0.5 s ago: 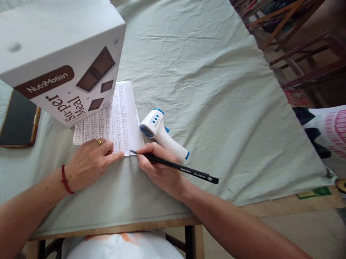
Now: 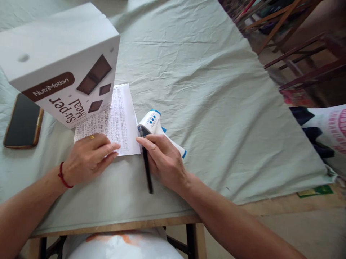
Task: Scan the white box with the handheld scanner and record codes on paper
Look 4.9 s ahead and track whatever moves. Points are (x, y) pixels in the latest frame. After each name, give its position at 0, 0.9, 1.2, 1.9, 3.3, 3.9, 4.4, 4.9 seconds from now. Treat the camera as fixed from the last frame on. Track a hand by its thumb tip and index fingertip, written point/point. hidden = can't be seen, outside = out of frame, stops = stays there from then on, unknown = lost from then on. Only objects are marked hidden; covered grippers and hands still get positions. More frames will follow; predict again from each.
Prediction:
white NutriMotion Super Meal box: (68, 70) (62, 71) (100, 101) (101, 103) (100, 106) (98, 105) (92, 104) (92, 103)
white and blue handheld scanner: (158, 132) (158, 132) (158, 132) (141, 161) (127, 167) (158, 167) (170, 163) (166, 145)
black pen: (146, 161) (140, 163) (142, 165) stops
left hand: (112, 151)/(117, 148) (72, 117)/(59, 107) (92, 130)/(82, 115) (88, 125)/(84, 111) (93, 136)/(84, 112) (92, 135)/(83, 113) (93, 129)/(81, 117) (91, 132)/(80, 118)
right hand: (147, 148)/(135, 141) (146, 149)/(132, 142) (149, 147)/(135, 138) (138, 178)/(132, 170) (120, 179)/(126, 172) (148, 168)/(148, 166) (156, 162)/(160, 161) (155, 148)/(155, 146)

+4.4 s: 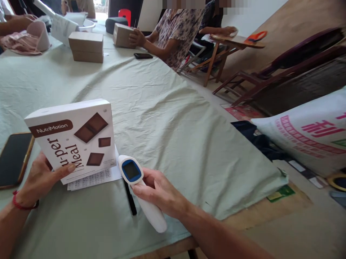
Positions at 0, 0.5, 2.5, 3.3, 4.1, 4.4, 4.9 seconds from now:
white NutriMotion Super Meal box: (77, 142) (78, 140) (58, 126) stops
white and blue handheld scanner: (139, 189) (138, 172) (134, 156) stops
black pen: (129, 193) (129, 193) (151, 200) (148, 192) stops
left hand: (77, 163)/(69, 152) (77, 165)/(68, 153) (96, 181)/(106, 177) (102, 182)/(106, 178) stops
right hand: (129, 188)/(136, 187) (130, 175)/(132, 172) (133, 193)/(122, 179) (117, 183)/(119, 189) stops

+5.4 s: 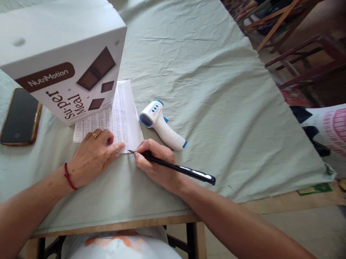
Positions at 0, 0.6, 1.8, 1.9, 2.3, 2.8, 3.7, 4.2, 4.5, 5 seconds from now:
white NutriMotion Super Meal box: (69, 65) (69, 65) (69, 65) (70, 67) (72, 73) (97, 93) (96, 91) (99, 91) (99, 94) (90, 94)
white and blue handheld scanner: (161, 125) (161, 125) (161, 125) (161, 125) (161, 125) (156, 121) (130, 146) (132, 145) (142, 154) (167, 156)
black pen: (172, 165) (175, 165) (143, 158) stops
left hand: (117, 149)/(122, 146) (117, 149)/(122, 146) (46, 103)/outside unknown
right hand: (137, 153)/(141, 158) (140, 152)/(142, 158) (145, 142)/(131, 136) (144, 142)/(132, 136) (145, 142)/(130, 135) (153, 130)/(159, 113) (127, 161)/(128, 160) (129, 161)/(128, 159) (140, 175)/(135, 161) (159, 150)/(153, 152)

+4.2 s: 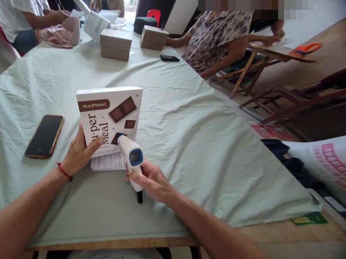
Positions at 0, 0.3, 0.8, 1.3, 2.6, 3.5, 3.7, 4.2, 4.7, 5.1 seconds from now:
white NutriMotion Super Meal box: (109, 120) (109, 121) (102, 121) (96, 117) hidden (99, 109) stops
white and blue handheld scanner: (132, 160) (139, 166) (158, 170) (156, 166) (150, 144) stops
black pen: (139, 196) (139, 196) (139, 196) (139, 196) (140, 174) (153, 180) (155, 172) (163, 177) (159, 177) (159, 178)
left hand: (103, 138)/(98, 130) (106, 144)/(95, 131) (104, 142)/(92, 130) (99, 140)/(91, 130) unknown
right hand: (130, 172)/(129, 172) (138, 182)/(134, 174) (152, 164)/(149, 168) (149, 162)/(146, 166) (138, 174)/(136, 161) (141, 176)/(131, 163) (139, 165)/(131, 161) (136, 171)/(138, 173) (134, 170)/(134, 175) (135, 170)/(135, 175)

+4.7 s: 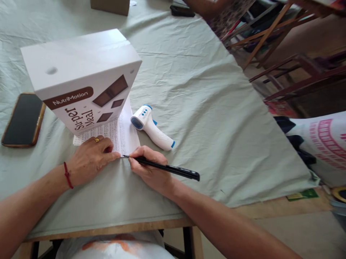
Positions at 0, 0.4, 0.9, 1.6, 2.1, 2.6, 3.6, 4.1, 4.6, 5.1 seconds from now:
white and blue handheld scanner: (151, 127) (151, 127) (151, 127) (151, 127) (151, 127) (151, 127) (151, 127) (150, 128) (153, 119) (161, 118)
black pen: (161, 166) (161, 167) (162, 166) (164, 166) (166, 165) (164, 166) (176, 167) (182, 146) (169, 139) (135, 151)
left hand: (115, 155)/(119, 156) (115, 155)/(119, 156) (112, 154)/(119, 156) (112, 154)/(119, 156) (112, 154)/(119, 157) (113, 155)/(119, 156) (113, 154)/(119, 157) (111, 154)/(115, 151) (108, 154)/(114, 146) (106, 154)/(113, 147)
right hand: (131, 157)/(131, 163) (132, 158)/(132, 163) (132, 157)/(133, 162) (133, 158)/(134, 163) (134, 157)/(136, 162) (133, 157)/(135, 163) (141, 155)/(143, 161) (157, 131)/(161, 122) (152, 129)/(157, 124) (118, 145)/(114, 135)

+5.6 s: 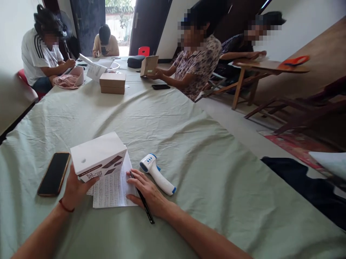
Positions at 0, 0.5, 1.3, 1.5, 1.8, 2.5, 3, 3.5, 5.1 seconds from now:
white NutriMotion Super Meal box: (99, 160) (85, 133) (97, 130) (101, 129) (106, 128) stops
black pen: (142, 197) (142, 199) (142, 198) (143, 198) (143, 199) (148, 212) (166, 205) (155, 203) (140, 212)
printed paper sheets: (114, 184) (114, 184) (114, 184) (114, 184) (113, 176) (119, 189) (119, 186) (115, 200) (115, 200)
left hand: (97, 176)/(86, 160) (88, 148)/(73, 136) (93, 144)/(85, 134) unknown
right hand: (128, 195)/(126, 185) (129, 195)/(127, 185) (129, 195)/(126, 185) (129, 195)/(127, 185) (129, 195)/(127, 185) (131, 217)/(128, 196) (138, 192)/(148, 190) (140, 189)/(142, 188) (130, 199)/(128, 198)

